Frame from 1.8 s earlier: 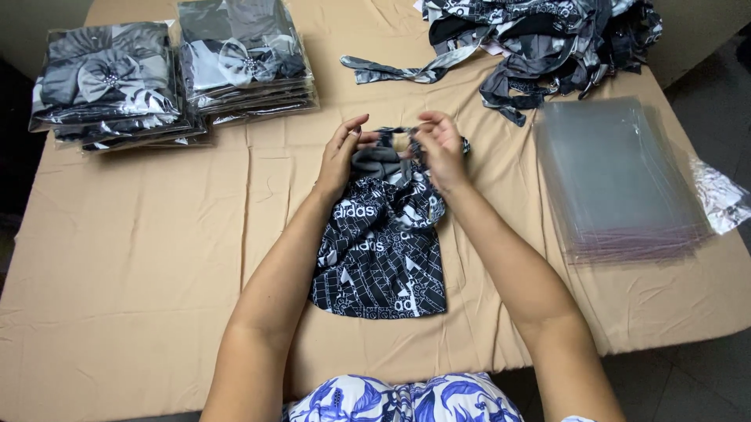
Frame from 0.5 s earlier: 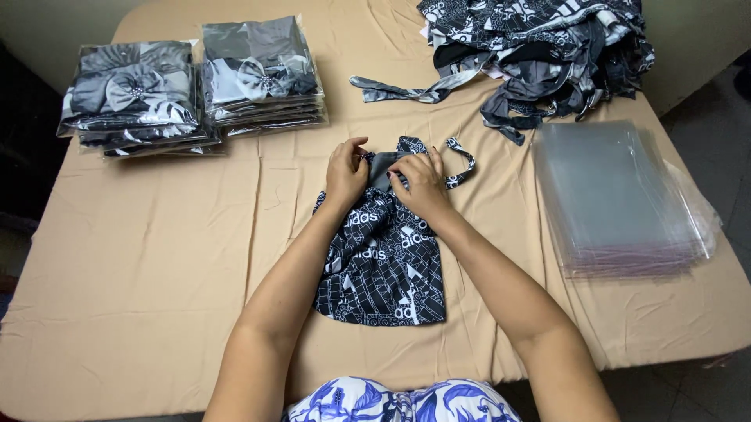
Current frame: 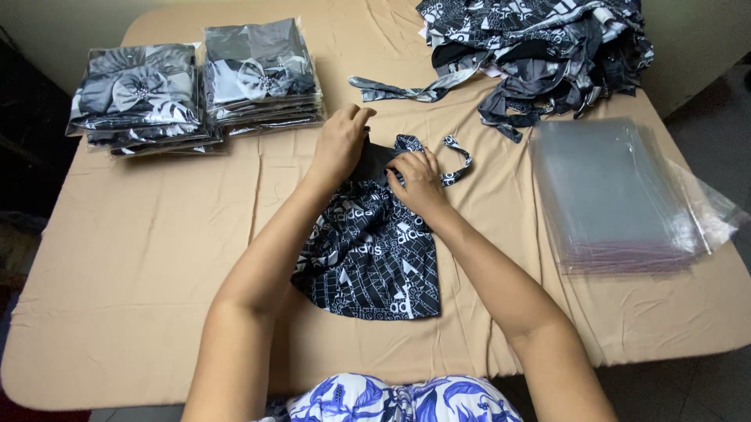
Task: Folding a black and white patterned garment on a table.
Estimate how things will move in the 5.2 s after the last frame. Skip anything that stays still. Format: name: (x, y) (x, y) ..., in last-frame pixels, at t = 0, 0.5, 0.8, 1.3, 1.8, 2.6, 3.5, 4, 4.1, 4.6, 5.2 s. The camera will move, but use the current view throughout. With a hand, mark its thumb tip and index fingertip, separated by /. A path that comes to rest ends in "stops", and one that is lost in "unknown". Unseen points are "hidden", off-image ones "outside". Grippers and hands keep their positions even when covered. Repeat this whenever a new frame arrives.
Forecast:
left hand: (365, 134)/(372, 115) (350, 189)/(350, 180) (346, 198)/(337, 186) (345, 183)/(343, 173) (328, 200)/(332, 180) (318, 185)/(322, 174) (326, 200)/(324, 190) (329, 199)/(328, 188) (329, 199)/(329, 190) (330, 202)/(330, 194) (331, 205)/(332, 200)
right hand: (387, 173)/(389, 168) (387, 175)/(388, 171) (387, 175)/(388, 171) (387, 175)/(388, 171) (387, 174)/(387, 169) (344, 191)/(344, 182) (350, 224)/(336, 198) (339, 177)/(335, 176) (336, 177)/(333, 174) (331, 133)/(323, 140) (411, 31)/(401, 29)

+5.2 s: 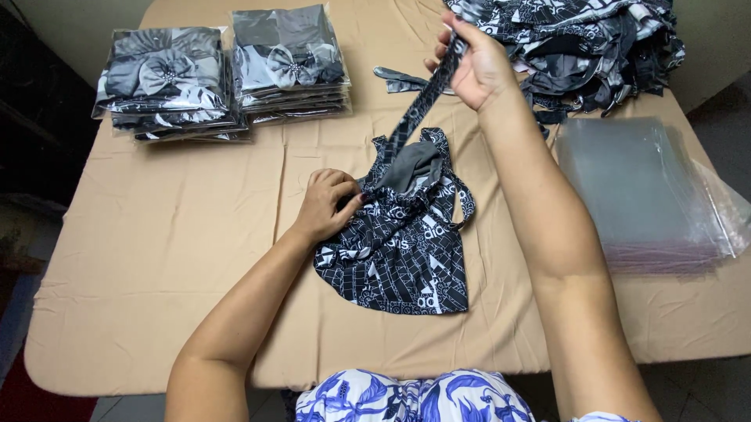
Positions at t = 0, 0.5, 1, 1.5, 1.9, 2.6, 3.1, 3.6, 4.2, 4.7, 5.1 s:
left hand: (360, 197)/(360, 192) (352, 155)/(355, 147) (379, 141)/(376, 136) (370, 111)/(369, 108) (369, 128)/(371, 117) (381, 135)/(379, 126) (383, 137)/(382, 129) (393, 144)/(392, 135) (392, 145)/(392, 135) (396, 150)/(395, 139) (397, 151)/(397, 138)
right hand: (455, 20)/(442, 18) (419, 111)/(387, 128) (413, 136)/(404, 128) (406, 144)/(402, 143) (408, 145)/(403, 149) (400, 144)/(396, 139) (393, 148)/(392, 143) (404, 138)/(409, 137) (404, 135)/(402, 132) (407, 134)/(404, 132) (414, 131)/(411, 130)

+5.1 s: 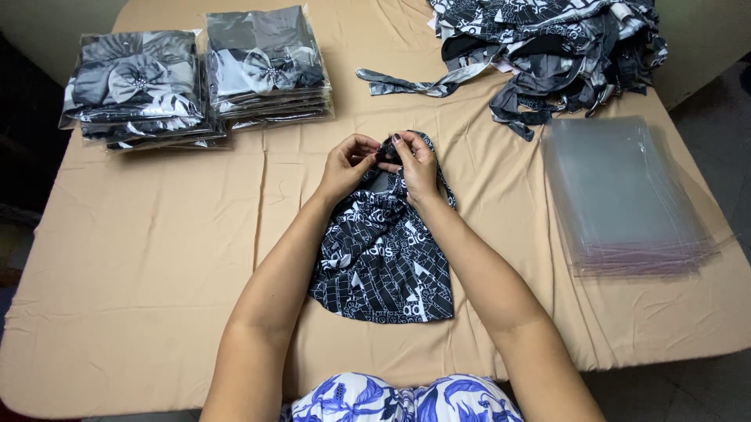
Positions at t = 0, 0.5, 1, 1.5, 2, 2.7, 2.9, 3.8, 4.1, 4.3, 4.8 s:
left hand: (380, 157)/(380, 144) (368, 147)/(366, 130) (368, 147)/(365, 133) (372, 146)/(371, 136) (383, 155)/(379, 144) (366, 141)/(364, 134) (370, 144)/(368, 136) (376, 152)/(373, 142) stops
right hand: (396, 137)/(394, 135) (380, 145)/(382, 130) (369, 157)/(371, 151) (373, 150)/(377, 144) (386, 139)/(386, 137) (373, 160)/(375, 151) (380, 146)/(385, 136) (379, 148)/(381, 132) (383, 145)/(383, 146) (384, 145)/(385, 145) (383, 149)/(384, 153)

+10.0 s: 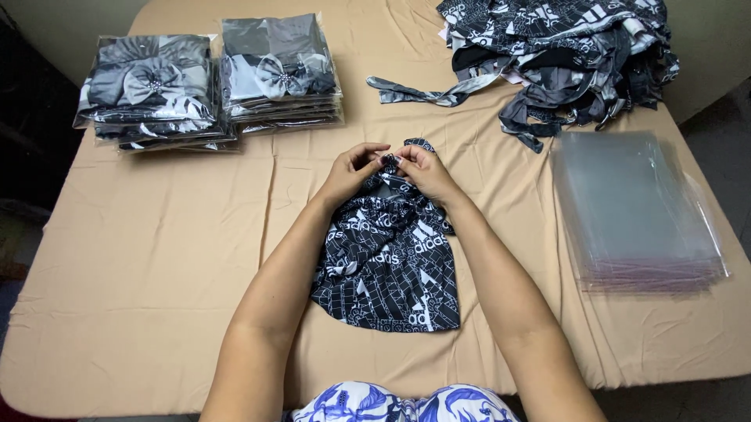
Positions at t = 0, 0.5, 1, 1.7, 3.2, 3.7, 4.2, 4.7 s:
left hand: (387, 162)/(389, 146) (384, 174)/(391, 150) (380, 173)/(386, 158) (381, 174)/(386, 162) (378, 172)/(385, 165) (377, 168)/(384, 161) (382, 168)/(384, 156) (354, 146)/(336, 119)
right hand: (396, 160)/(393, 156) (400, 158)/(396, 154) (399, 157)/(394, 150) (395, 160)/(392, 154) (394, 160)/(396, 140) (393, 161)/(399, 138) (398, 157)/(404, 136) (423, 126)/(425, 115)

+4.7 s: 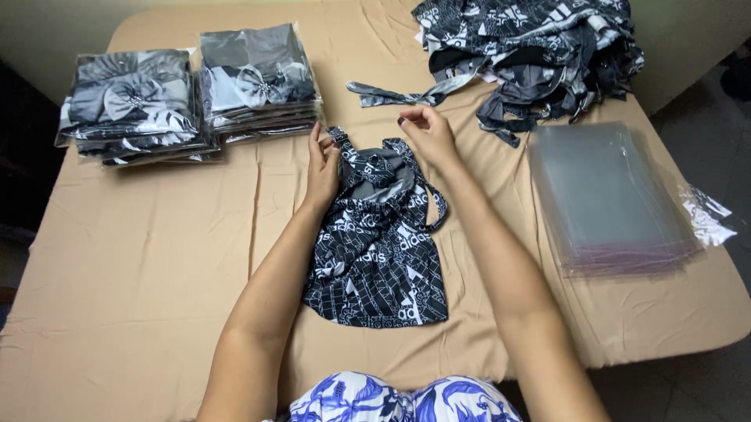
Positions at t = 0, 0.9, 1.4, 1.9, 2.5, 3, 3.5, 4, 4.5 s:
black and white patterned garment with straps: (375, 240) (369, 241) (368, 241) (368, 224) (370, 224) (370, 212) (395, 113) (392, 177) (398, 234)
left hand: (337, 148)/(318, 123) (294, 117)/(303, 90) (311, 216)/(315, 196) (317, 176)/(304, 171) (332, 186)/(313, 180) (335, 135)/(335, 141) (372, 126)/(355, 134) (329, 228)/(324, 235) (323, 200)/(308, 175)
right hand: (402, 126)/(403, 114) (431, 109)/(430, 94) (407, 205)/(397, 183) (414, 163)/(419, 154) (408, 184)/(429, 177) (343, 222)/(377, 214) (470, 108)/(444, 75) (445, 209)/(429, 200) (391, 209)/(392, 189)

